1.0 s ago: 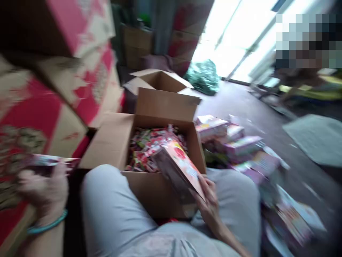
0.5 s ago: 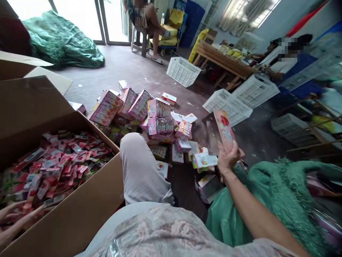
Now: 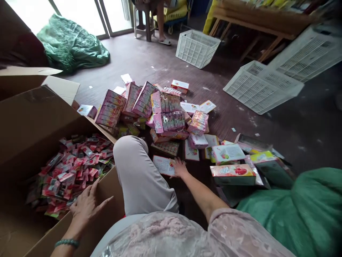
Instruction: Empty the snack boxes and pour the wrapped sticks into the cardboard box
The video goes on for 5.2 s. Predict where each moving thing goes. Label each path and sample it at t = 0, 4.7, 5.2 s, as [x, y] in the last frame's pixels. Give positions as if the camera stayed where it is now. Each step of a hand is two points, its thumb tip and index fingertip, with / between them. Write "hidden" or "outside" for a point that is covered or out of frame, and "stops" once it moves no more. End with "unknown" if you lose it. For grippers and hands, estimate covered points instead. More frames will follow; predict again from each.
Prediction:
orange snack box: [164, 166] outside outside
left hand: [109, 192]/[98, 180] outside outside
right hand: [171, 178]/[171, 159] [24, 123]/[33, 108] unknown

